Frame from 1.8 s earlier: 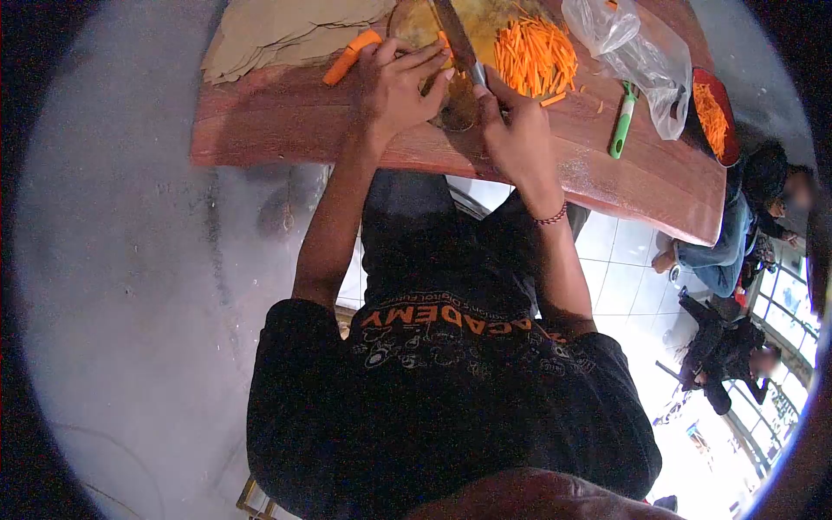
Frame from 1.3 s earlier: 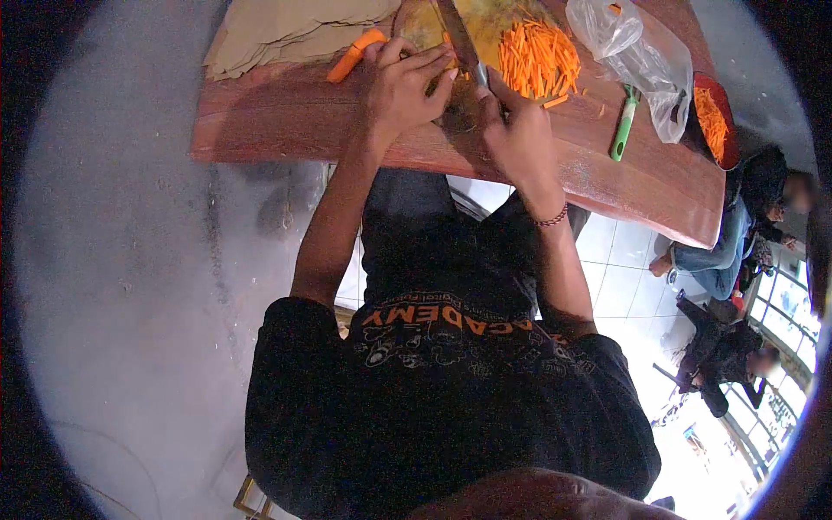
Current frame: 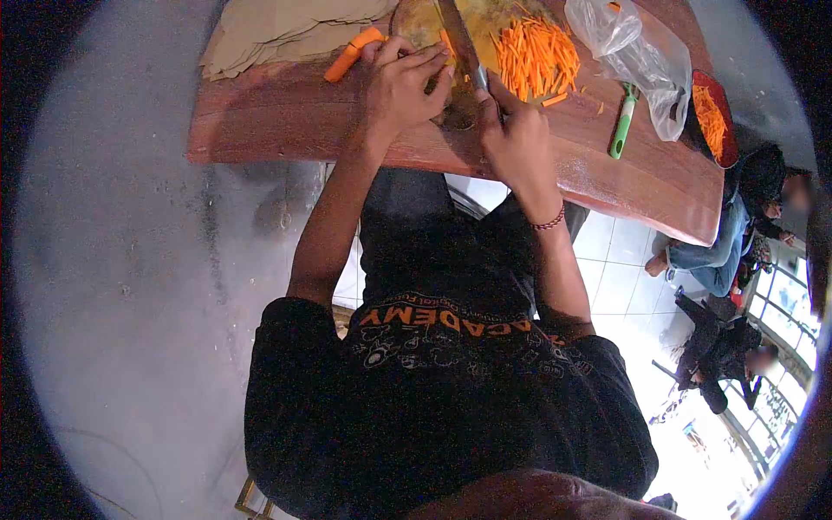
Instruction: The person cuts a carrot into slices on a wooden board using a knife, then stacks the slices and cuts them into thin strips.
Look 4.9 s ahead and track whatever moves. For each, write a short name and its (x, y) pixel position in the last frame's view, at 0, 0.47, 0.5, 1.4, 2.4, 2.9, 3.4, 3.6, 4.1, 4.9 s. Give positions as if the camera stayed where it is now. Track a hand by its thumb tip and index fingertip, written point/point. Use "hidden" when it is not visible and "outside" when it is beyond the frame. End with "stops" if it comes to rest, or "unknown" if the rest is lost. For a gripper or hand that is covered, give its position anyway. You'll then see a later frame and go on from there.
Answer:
kitchen knife: (468, 52) (466, 53) (466, 53) (462, 48) (459, 49) (453, 44) (506, 21) (497, 35) (483, 61) (510, 56)
stack of carrot slices: (446, 44) (447, 44) (447, 44) (446, 46) (446, 47) (454, 47) (463, 46) (464, 42) (458, 46) (468, 50)
left hand: (448, 72)/(447, 55) (450, 70)/(448, 55) (450, 70)/(448, 55) (447, 69)/(445, 52) (444, 69)/(442, 54) (444, 70)/(442, 54) (449, 70)/(450, 50) (463, 77)/(462, 56) (458, 74)/(455, 54) (468, 79)/(465, 54)
right hand: (485, 97)/(488, 78) (482, 98)/(487, 77) (481, 98)/(487, 77) (477, 87)/(480, 72) (474, 91)/(478, 81) (457, 89)/(463, 70) (520, 47)/(521, 48) (512, 71)/(510, 66) (503, 104)/(503, 88) (522, 98)/(521, 86)

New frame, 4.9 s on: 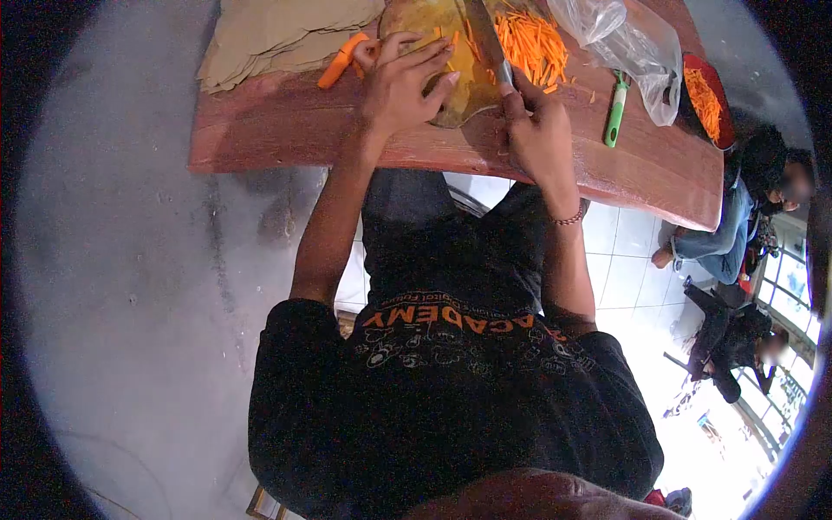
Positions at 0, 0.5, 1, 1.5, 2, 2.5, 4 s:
kitchen knife: (494, 51) (474, 49) (472, 50) (476, 53) (474, 41) (480, 47) (475, 50)
right hand: (509, 91)/(508, 80) (488, 86)/(490, 75) (490, 86)/(491, 74) (482, 91)/(488, 84) (489, 77)/(489, 70) (490, 86)/(498, 72) (492, 87)/(491, 74)

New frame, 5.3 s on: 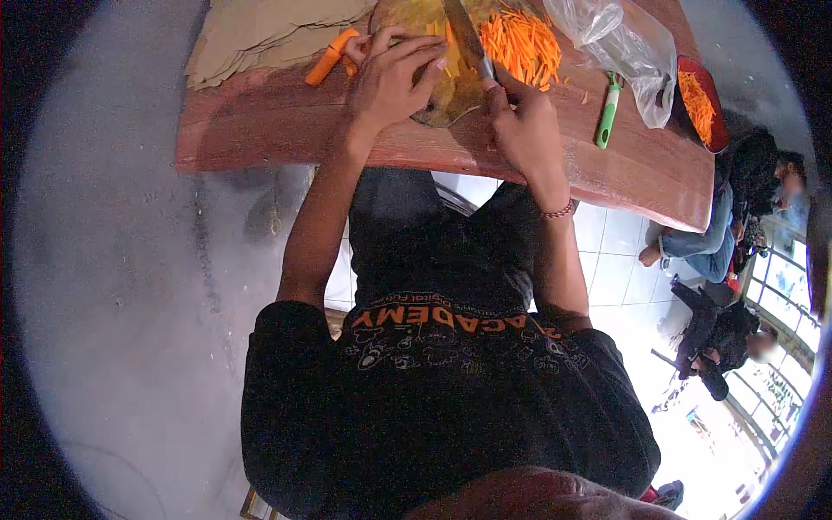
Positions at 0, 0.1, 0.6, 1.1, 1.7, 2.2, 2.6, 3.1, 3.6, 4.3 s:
kitchen knife: (474, 49) (472, 48) (474, 46) (466, 44) (467, 26) (463, 44) (456, 41) (498, 6) (456, 55) (471, 57)
pile of thin carrot strips: (521, 49) (521, 49) (521, 49) (521, 49) (521, 49) (521, 49) (521, 49) (498, 43) (517, 50) (517, 50)
left hand: (444, 64)/(444, 46) (443, 65)/(442, 46) (444, 64)/(446, 45) (441, 63)/(445, 47) (443, 65)/(445, 49) (442, 65)/(444, 51) (442, 66)/(444, 51) (443, 66)/(447, 48) (408, 41)/(414, 26) (446, 59)/(451, 33)
right hand: (491, 82)/(493, 71) (489, 84)/(489, 75) (491, 83)/(492, 69) (483, 87)/(484, 71) (484, 59)/(484, 50) (474, 78)/(482, 61) (462, 83)/(474, 73) (511, 29)/(510, 3) (469, 97)/(477, 76) (492, 109)/(497, 94)

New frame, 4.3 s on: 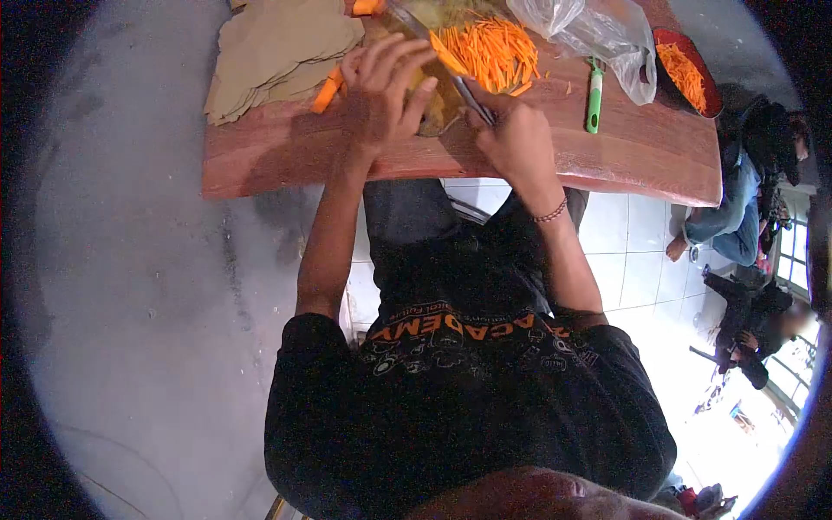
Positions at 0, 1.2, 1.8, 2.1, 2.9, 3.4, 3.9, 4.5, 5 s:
kitchen knife: (445, 66) (451, 53) (420, 45) (478, 67) (463, 74) (451, 80) (428, 73) (424, 73) (418, 77)
stack of carrot slices: hidden hidden (359, 97) (357, 98) (354, 99) (410, 76) (407, 77) stops
left hand: (421, 72)/(421, 48) (454, 59)/(446, 38) (471, 65)/(477, 52) (378, 52)/(370, 31) (344, 91)/(345, 72) (410, 64)/(397, 44) (405, 91)/(396, 80) (404, 90)/(402, 74) (400, 88)/(403, 75)
right hand: (471, 109)/(475, 96) (483, 121)/(480, 90) (480, 126)/(469, 94) (492, 113)/(500, 86) (491, 137)/(499, 116) (474, 125)/(477, 117) (449, 106)/(455, 97) (447, 107)/(449, 95) (439, 111)/(445, 100)

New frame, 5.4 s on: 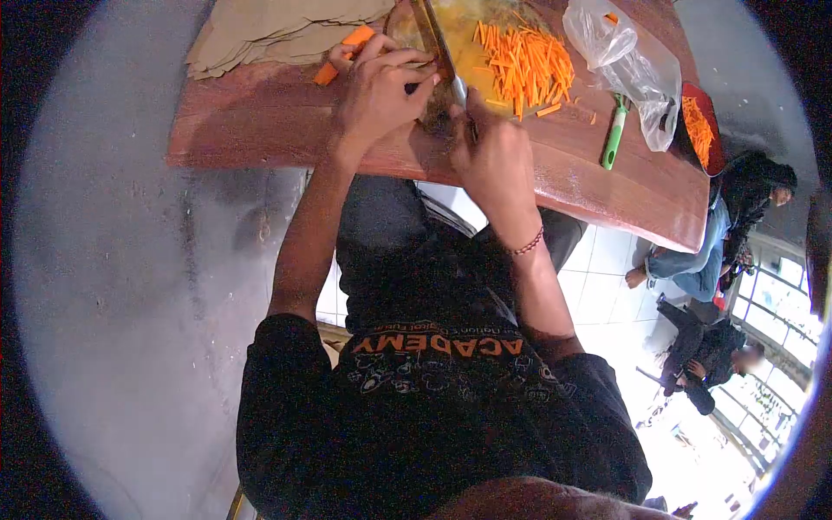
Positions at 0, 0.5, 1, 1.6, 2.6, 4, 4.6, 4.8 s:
kitchen knife: (450, 62) (461, 62) (457, 67) (444, 60) (454, 70) (458, 47) (449, 71) (446, 72)
right hand: (457, 113)/(468, 106) (478, 100)/(479, 98) (472, 113)/(474, 98) (446, 101)/(456, 84) (467, 114)/(471, 100) (467, 80)/(471, 84) (460, 114)/(462, 109) (455, 116)/(462, 114)

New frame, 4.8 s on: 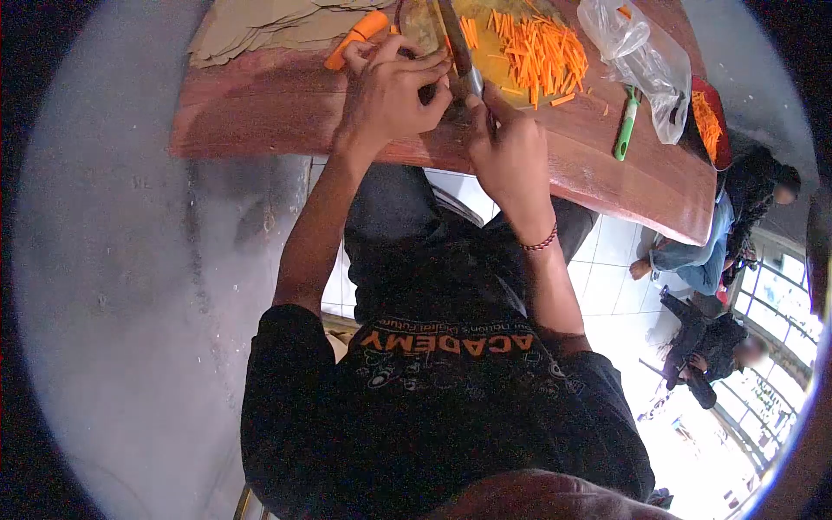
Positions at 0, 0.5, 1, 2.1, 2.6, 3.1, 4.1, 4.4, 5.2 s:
kitchen knife: (464, 58) (474, 29) (472, 55) (473, 62) (477, 44) (471, 59) (497, 48) (487, 52) (531, 71)
stack of carrot slices: (449, 49) (460, 58) (455, 57) (457, 59) (456, 58) (455, 59) (475, 46) hidden hidden
left hand: (444, 81)/(447, 62) (444, 79)/(451, 60) (449, 79)/(451, 61) (451, 82)/(455, 65) (452, 79)/(455, 64) (449, 80)/(450, 69) (436, 57)/(428, 45) (404, 41)/(394, 31) (397, 68)/(376, 56)
right hand: (475, 103)/(480, 101) (485, 62)/(487, 70) (485, 95)/(489, 89) (477, 107)/(488, 109) (488, 80)/(490, 84) (479, 98)/(490, 86) (513, 91)/(509, 89) (502, 93)/(498, 97) (543, 114)/(535, 113)

